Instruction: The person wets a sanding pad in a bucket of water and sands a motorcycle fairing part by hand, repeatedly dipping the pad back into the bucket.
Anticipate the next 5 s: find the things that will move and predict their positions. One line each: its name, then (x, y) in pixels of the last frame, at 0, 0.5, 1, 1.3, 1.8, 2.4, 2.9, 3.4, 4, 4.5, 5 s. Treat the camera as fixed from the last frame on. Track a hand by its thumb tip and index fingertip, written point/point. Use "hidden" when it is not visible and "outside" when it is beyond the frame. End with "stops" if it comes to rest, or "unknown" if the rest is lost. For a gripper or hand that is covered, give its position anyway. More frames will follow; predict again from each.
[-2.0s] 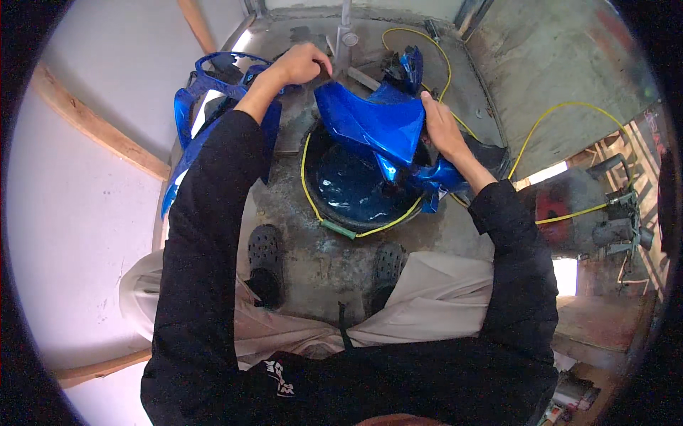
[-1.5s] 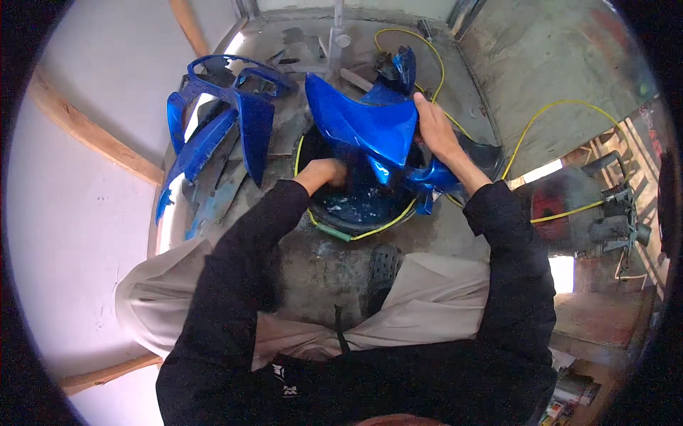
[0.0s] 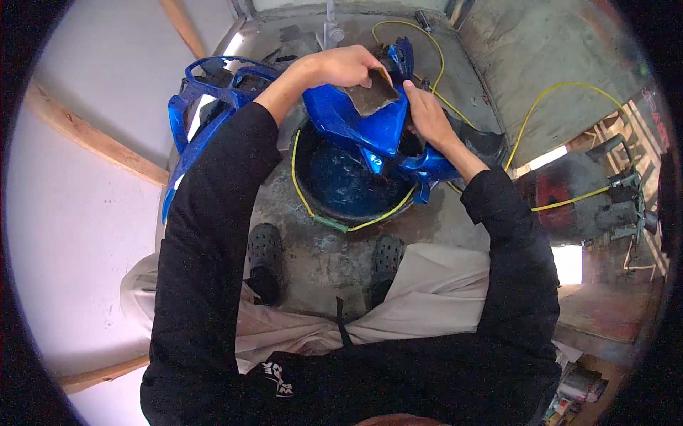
olive-grey sanding pad: (371, 95) (356, 81) (305, 94) (346, 105) (305, 96) (362, 120) (305, 105) (367, 123) (302, 97) (348, 117) (382, 147)
left hand: (362, 82)/(383, 82) (346, 83)/(366, 77) (337, 110)/(338, 97) (349, 119)/(353, 108) (323, 103)/(326, 93) (363, 136)/(374, 113) (331, 116)/(337, 100) (365, 140)/(376, 123) (325, 107)/(331, 91) (351, 133)/(357, 117) (378, 152)/(384, 142)
right hand: (404, 78)/(401, 104) (404, 81)/(401, 103) (397, 84)/(399, 101) (398, 87)/(400, 100) (398, 82)/(401, 100) (400, 88)/(401, 97) (394, 85)/(394, 99) (404, 88)/(402, 97) (397, 87)/(397, 92) (399, 91)/(398, 96) (406, 83)/(404, 95)

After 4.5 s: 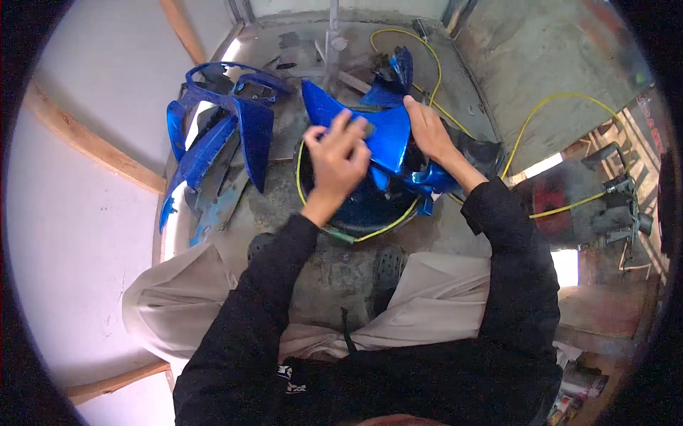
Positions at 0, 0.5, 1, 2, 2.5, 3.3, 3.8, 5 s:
olive-grey sanding pad: (357, 128) (391, 158) (368, 129) (357, 109) (367, 128) (389, 154) (368, 141) (322, 111)
left hand: (360, 144)/(366, 128) (387, 164)/(393, 154) (369, 143)/(380, 130) (356, 123)/(362, 108) (361, 132)/(366, 121) (382, 158)/(390, 148) (367, 153)/(375, 143) (346, 125)/(349, 114)

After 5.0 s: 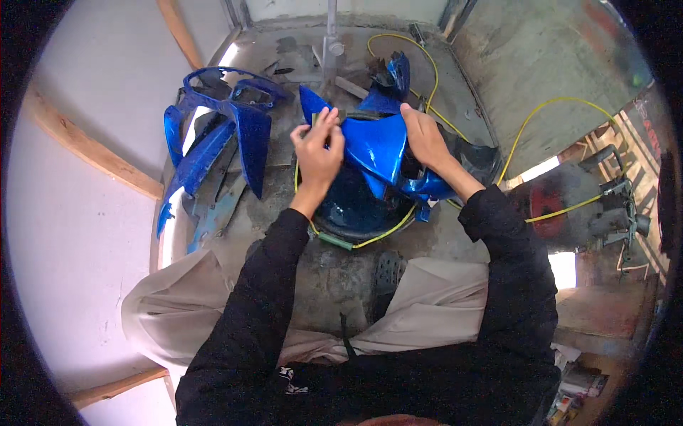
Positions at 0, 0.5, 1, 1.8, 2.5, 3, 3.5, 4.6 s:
olive-grey sanding pad: (326, 117) (375, 140) (395, 168) (391, 165) (336, 107) (342, 114) (337, 117) (303, 93)
glossy blue pointed fairing: (369, 140) (378, 126) (377, 136) (374, 136) (377, 138) (382, 139) (381, 141) (366, 137)
left hand: (350, 131)/(353, 121) (374, 154)/(381, 143) (381, 172)/(391, 166) (383, 172)/(392, 165) (347, 118)/(350, 108) (348, 126)/(350, 110) (354, 125)/(350, 113) (319, 98)/(312, 92)

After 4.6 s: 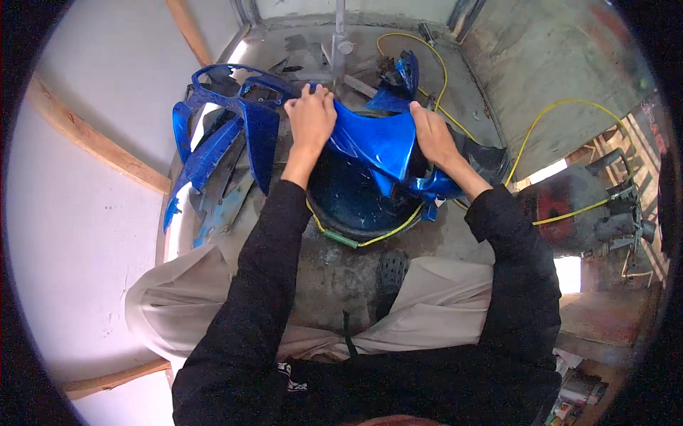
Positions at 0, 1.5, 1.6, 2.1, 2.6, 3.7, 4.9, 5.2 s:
olive-grey sanding pad: (316, 92) (361, 129) (330, 101) (315, 91) (320, 97) (352, 112) (382, 134) (345, 114)
glossy blue pointed fairing: (377, 136) (390, 141) (385, 139) (376, 137) (377, 136) (394, 138) (398, 135) (382, 138)
left hand: (331, 96)/(324, 90) (368, 123)/(364, 112) (346, 104)/(342, 94) (331, 95)/(325, 89) (340, 102)/(335, 94) (359, 120)/(355, 106) (382, 147)/(379, 132) (369, 131)/(367, 118)

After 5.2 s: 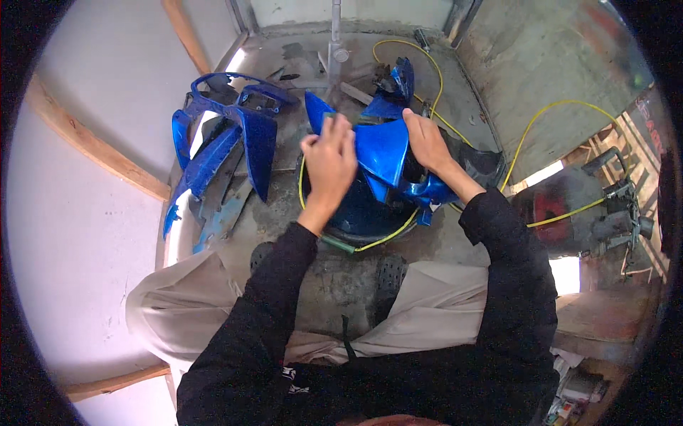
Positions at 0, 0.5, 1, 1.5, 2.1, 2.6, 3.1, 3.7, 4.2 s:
olive-grey sanding pad: (336, 121) (393, 161) (377, 144) (331, 118) (396, 149) (402, 169) (376, 137) (368, 134) (398, 165)
glossy blue pointed fairing: (374, 144) (380, 136) (383, 134) (371, 144) (381, 134) (380, 139) (386, 144) (388, 141) (379, 138)
left hand: (360, 138)/(358, 125) (385, 171)/(389, 158) (374, 158)/(381, 145) (350, 138)/(352, 126) (389, 166)/(394, 153) (389, 178)/(397, 168) (369, 152)/(374, 141) (364, 153)/(367, 139) (391, 173)/(396, 162)

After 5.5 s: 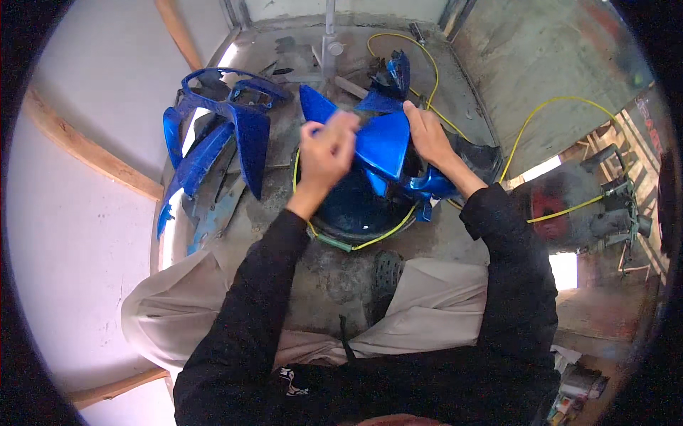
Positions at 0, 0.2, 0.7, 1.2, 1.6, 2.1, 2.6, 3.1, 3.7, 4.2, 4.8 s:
olive-grey sanding pad: (347, 121) (369, 127) (406, 166) (354, 123) (371, 128) (328, 113) (389, 152) (367, 126) (392, 156) (350, 121) (389, 154)
glossy blue pointed fairing: (372, 136) (382, 135) (375, 134) (373, 137) (383, 137) (366, 139) (372, 132) (346, 130) (370, 133) (370, 138) (369, 131)
left hand: (350, 136)/(354, 124) (367, 149)/(371, 136) (394, 175)/(402, 166) (350, 135)/(356, 126) (362, 140)/(369, 130) (343, 130)/(345, 118) (387, 160)/(390, 144) (379, 145)/(377, 128) (395, 169)/(392, 152) (364, 134)/(360, 117) (394, 166)/(391, 150)

